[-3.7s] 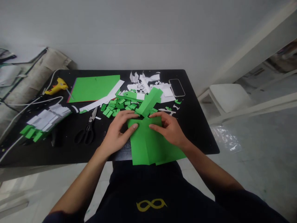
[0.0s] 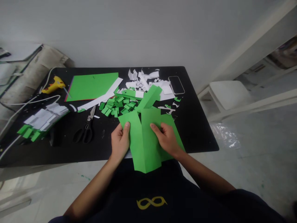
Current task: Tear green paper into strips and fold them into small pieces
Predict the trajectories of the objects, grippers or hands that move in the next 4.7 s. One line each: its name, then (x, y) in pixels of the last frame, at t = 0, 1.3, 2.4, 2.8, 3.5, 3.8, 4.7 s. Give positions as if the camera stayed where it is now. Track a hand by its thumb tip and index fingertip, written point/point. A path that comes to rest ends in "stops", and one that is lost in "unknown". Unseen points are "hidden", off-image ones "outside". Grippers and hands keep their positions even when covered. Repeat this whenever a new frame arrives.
green paper half-sheet: (151, 138) (153, 129) (152, 124) (154, 124) (162, 121) (158, 125) (156, 125)
green paper half-sheet: (135, 139) (129, 127) (125, 123) (122, 122) (122, 122) (118, 120) (120, 120)
left hand: (130, 122)/(131, 128) (125, 123)/(126, 133) (125, 125)/(125, 122) (123, 125)/(122, 125) (123, 124)/(118, 131) (118, 121)/(113, 125) (144, 134)/(145, 135)
right hand: (149, 124)/(161, 135) (152, 123)/(161, 133) (148, 129)/(158, 136) (150, 128)/(161, 135) (159, 125)/(167, 135) (158, 123)/(162, 133) (156, 125)/(160, 133)

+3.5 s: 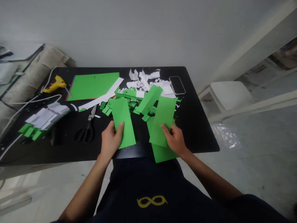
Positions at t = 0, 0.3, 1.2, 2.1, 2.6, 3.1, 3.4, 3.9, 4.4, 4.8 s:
green paper half-sheet: (163, 121) (159, 125) (156, 125) stops
left hand: (123, 123)/(119, 131) (119, 120)/(114, 125) (145, 134)/(145, 135) (144, 134)/(146, 132) (144, 135)/(146, 131) (145, 135)/(147, 133) (140, 137)/(146, 136) (138, 137)/(145, 137) stops
right hand: (160, 125)/(168, 135) (159, 123)/(163, 133) (156, 125)/(161, 133) (155, 126)/(162, 134) stops

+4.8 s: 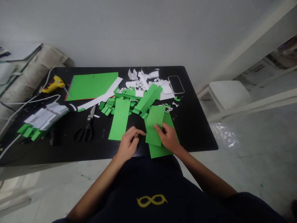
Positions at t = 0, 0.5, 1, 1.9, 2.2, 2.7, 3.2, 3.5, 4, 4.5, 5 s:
green paper half-sheet: (155, 125) (155, 125) (155, 125) (144, 137) (145, 140) (139, 140) (137, 149) (134, 148) (132, 150) stops
left hand: (136, 136)/(145, 136) (136, 136)/(144, 137) (138, 136)/(144, 136) (136, 131)/(135, 142) (141, 138)/(142, 135) (145, 135)/(141, 139) (145, 133)/(146, 134) (147, 130)/(145, 133) (146, 129)/(144, 134) (147, 130)/(145, 136) (147, 132)/(145, 138)
right hand: (155, 125)/(162, 134) (155, 125)/(161, 134) (154, 128)/(163, 137) (148, 130)/(152, 134) (146, 131)/(149, 135) (149, 133)/(148, 126) (149, 130)/(149, 125) (148, 129)/(147, 125) (148, 130)/(147, 126) (147, 135)/(146, 128) (147, 137)/(147, 131)

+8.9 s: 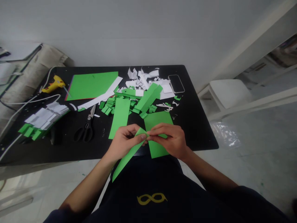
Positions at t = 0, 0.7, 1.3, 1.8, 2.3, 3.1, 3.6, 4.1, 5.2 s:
green paper half-sheet: (129, 154) (129, 154) (129, 154) (129, 154) (130, 153) (134, 154) (136, 153) (140, 127) (158, 143)
left hand: (147, 134)/(144, 140) (148, 134)/(144, 140) (148, 135)/(144, 140) (148, 134)/(144, 140) (149, 133)/(145, 139) (144, 127)/(141, 132) (148, 132)/(145, 137) (126, 130)/(123, 134) (148, 133)/(144, 135)
right hand: (147, 139)/(146, 135) (147, 138)/(146, 135) (146, 139)/(146, 135) (147, 138)/(147, 135) (148, 135)/(150, 136) (148, 134)/(151, 135) (145, 131)/(150, 134) (164, 123)/(168, 125) (144, 130)/(147, 123)

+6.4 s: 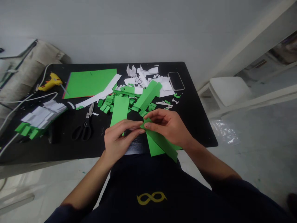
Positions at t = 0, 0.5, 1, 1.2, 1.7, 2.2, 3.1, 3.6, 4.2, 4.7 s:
green paper half-sheet: (161, 141) (162, 141) (162, 141) (162, 141) (162, 141) (160, 140) (155, 141) (140, 132) (150, 138) (147, 139)
left hand: (144, 130)/(144, 124) (145, 131)/(145, 124) (145, 131)/(146, 125) (145, 131)/(145, 126) (145, 131)/(145, 125) (140, 128)/(140, 133) (140, 129)/(140, 132) (117, 123)/(117, 127) (145, 136)/(146, 139) (132, 138)/(132, 143)
right hand: (142, 127)/(143, 120) (142, 127)/(143, 120) (142, 127)/(143, 120) (142, 127)/(143, 120) (143, 127)/(144, 120) (143, 125)/(144, 124) (137, 133)/(140, 135) (159, 133)/(160, 135) (154, 138)/(155, 139) (162, 136)/(161, 139)

